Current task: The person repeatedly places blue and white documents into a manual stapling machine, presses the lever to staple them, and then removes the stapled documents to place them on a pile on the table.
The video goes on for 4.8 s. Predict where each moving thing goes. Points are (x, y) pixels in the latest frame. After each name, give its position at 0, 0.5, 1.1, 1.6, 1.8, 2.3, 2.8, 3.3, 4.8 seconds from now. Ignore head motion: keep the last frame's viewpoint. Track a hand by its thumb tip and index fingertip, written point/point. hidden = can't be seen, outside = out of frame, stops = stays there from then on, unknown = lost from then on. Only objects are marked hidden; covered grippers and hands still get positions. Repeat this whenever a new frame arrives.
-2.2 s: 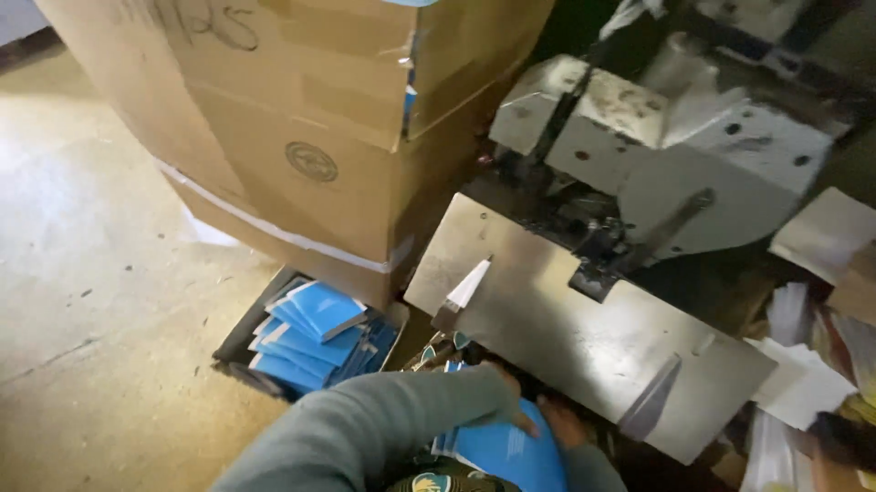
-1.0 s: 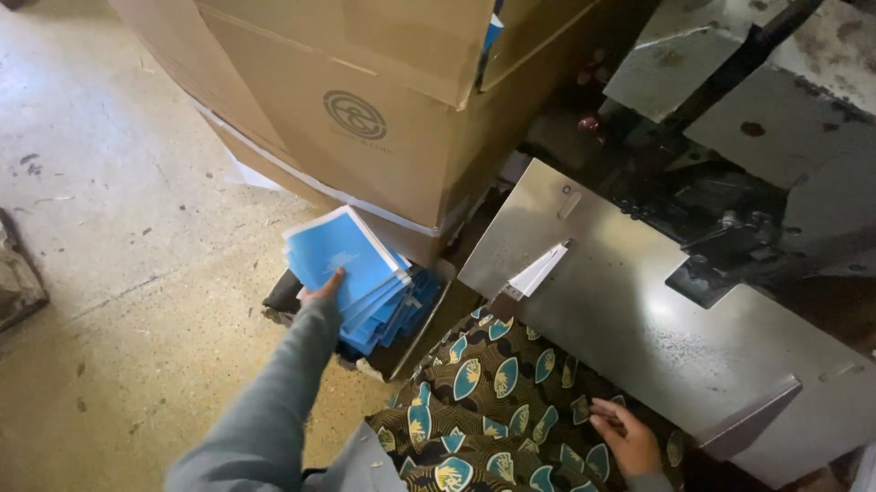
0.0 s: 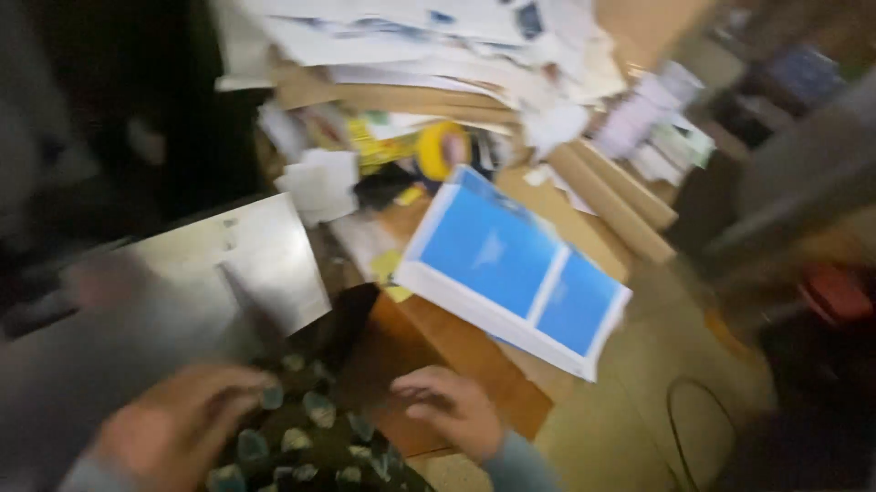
blue and white booklet: (486, 249) (502, 253) (574, 319) (546, 368) (536, 360) (442, 371) (301, 203) (209, 286) (85, 373)
left hand: (250, 404)/(258, 384) (432, 275)/(459, 255) (527, 288)/(530, 283) (484, 360)/(490, 346) (470, 353)/(475, 342) (371, 378)/(369, 362) (157, 240)/(183, 246) (93, 312)/(95, 312) (52, 468)/(22, 484)
right hand: (410, 409)/(399, 388) (581, 303)/(557, 304) (614, 333)/(618, 300) (521, 383)/(538, 360) (525, 383)/(540, 366) (489, 343)/(502, 370) (388, 219)/(405, 236) (263, 232)/(263, 224) (152, 376)/(82, 320)

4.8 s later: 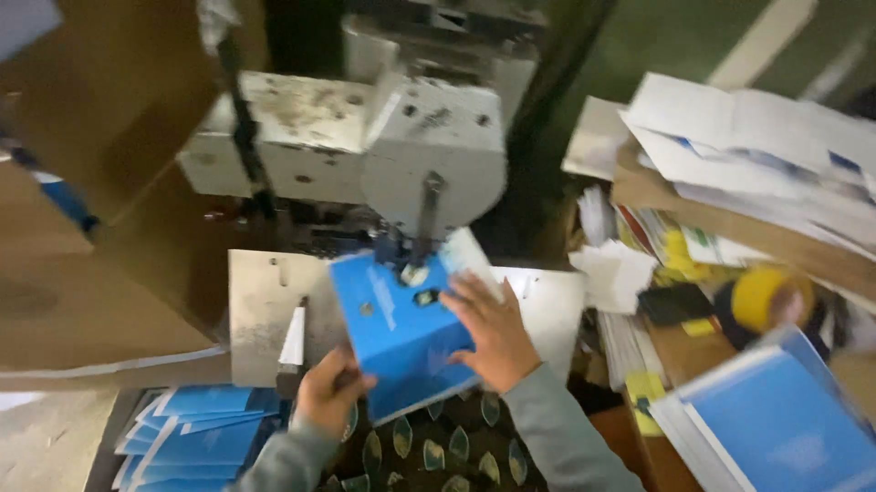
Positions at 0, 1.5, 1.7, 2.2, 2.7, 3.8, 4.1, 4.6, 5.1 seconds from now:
blue and white booklet: (411, 328) hidden (427, 419) stops
blue and white booklet: hidden outside outside outside outside (468, 303) (368, 303) (411, 306) (423, 312)
left hand: (373, 378)/(359, 377) outside outside outside outside/(644, 489) (417, 289)/(416, 289) (312, 262)/(303, 266) (372, 287)/(367, 278) (387, 331)/(369, 323)
right hand: (447, 358)/(441, 299) outside outside outside outside (542, 288)/(556, 280) (446, 266)/(448, 263) (445, 258)/(450, 262) (448, 308)/(440, 264)

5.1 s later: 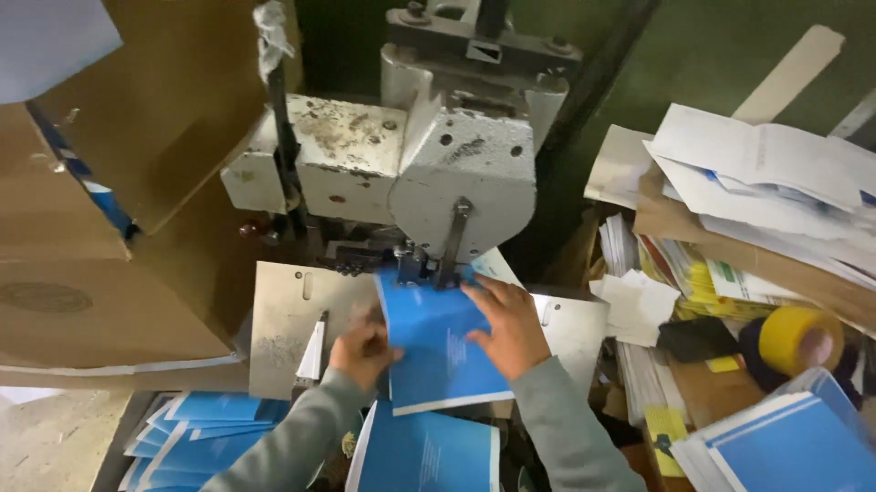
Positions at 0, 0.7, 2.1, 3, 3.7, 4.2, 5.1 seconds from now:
blue and white booklet: (445, 339) outside stops
left hand: (404, 353)/(387, 344) (597, 455)/(621, 432) outside outside outside outside outside
right hand: (467, 334)/(461, 289) (528, 483)/(536, 444) outside outside outside outside outside

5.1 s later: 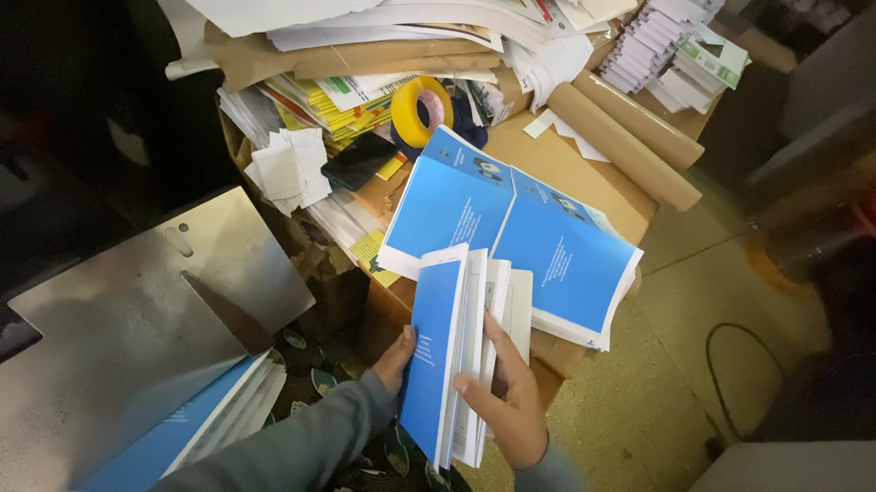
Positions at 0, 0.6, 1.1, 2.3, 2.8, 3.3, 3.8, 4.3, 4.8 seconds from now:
blue and white booklet: (438, 353) (419, 357) (427, 357) (278, 331) (281, 340) (283, 344) (351, 374) (328, 358) (229, 363)
blue and white booklet: (498, 342) (459, 357) (485, 345) (542, 336) (531, 325) (482, 395) (470, 418) (443, 375) (585, 98)
left hand: (408, 327)/(444, 329) (403, 326)/(452, 339) (401, 338)/(422, 330) (240, 346)/(248, 323) (245, 355)/(244, 329) (247, 358)/(247, 335) (319, 363)/(337, 364) (302, 356)/(319, 350) (166, 379)/(188, 343)
right hand: (458, 370)/(481, 310) (471, 369)/(467, 318) (478, 369)/(512, 316) (530, 368)/(553, 369) (510, 383)/(549, 352) (563, 395)/(550, 374) (492, 429)/(479, 397) (520, 344)/(522, 351) (634, 184)/(644, 186)

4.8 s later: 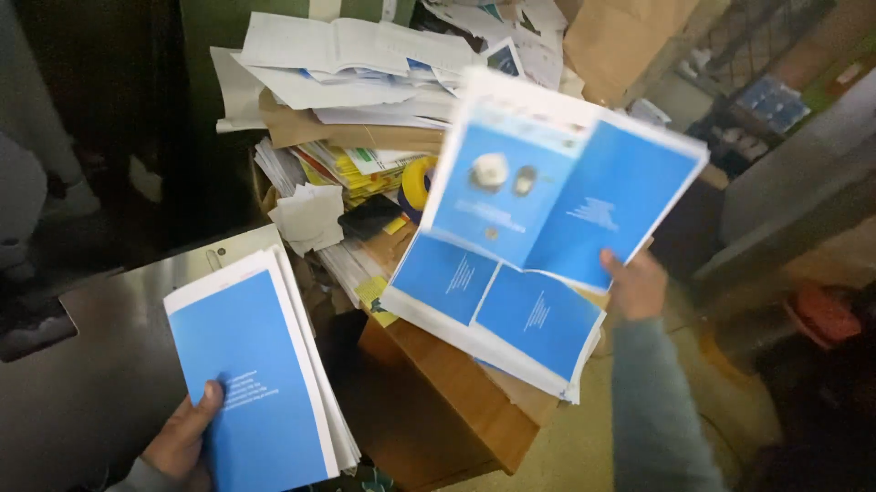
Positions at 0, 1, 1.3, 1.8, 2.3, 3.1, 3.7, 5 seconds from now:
blue and white booklet: (256, 376) (264, 385) (274, 392) (236, 377) (91, 393) (151, 383) (211, 369) (198, 361)
blue and white booklet: (564, 184) (556, 321) (557, 325) (497, 305) stops
left hand: (208, 381)/(218, 356) (218, 389)/(226, 375) (229, 399)/(244, 390) (142, 421)/(154, 378) outside/(13, 410) (78, 438)/(91, 408) (109, 422)/(110, 413) (154, 403)/(192, 419)
right hand: (600, 251)/(608, 254) (523, 339)/(521, 339) (518, 352)/(497, 361) (277, 386)/(270, 363) (151, 382)/(126, 361) (109, 422)/(149, 381) (267, 330)/(280, 334) (168, 360)/(121, 347)

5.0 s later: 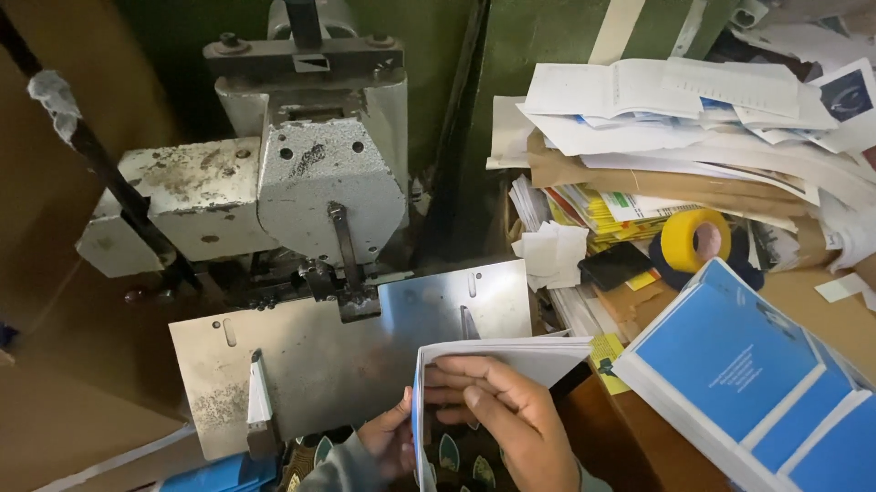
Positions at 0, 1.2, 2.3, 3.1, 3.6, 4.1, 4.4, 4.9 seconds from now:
blue and white booklet: (458, 376) (482, 316) (328, 343) (370, 350) outside outside outside hidden
left hand: (411, 390)/(431, 415) (418, 300)/(420, 306) (268, 326)/(256, 327) (344, 404)/(330, 398) outside outside outside (465, 463)/(489, 445)
right hand: (467, 386)/(434, 359) (543, 291)/(566, 282) (385, 286)/(391, 290) (389, 366)/(368, 315) outside outside outside/(440, 490) outside

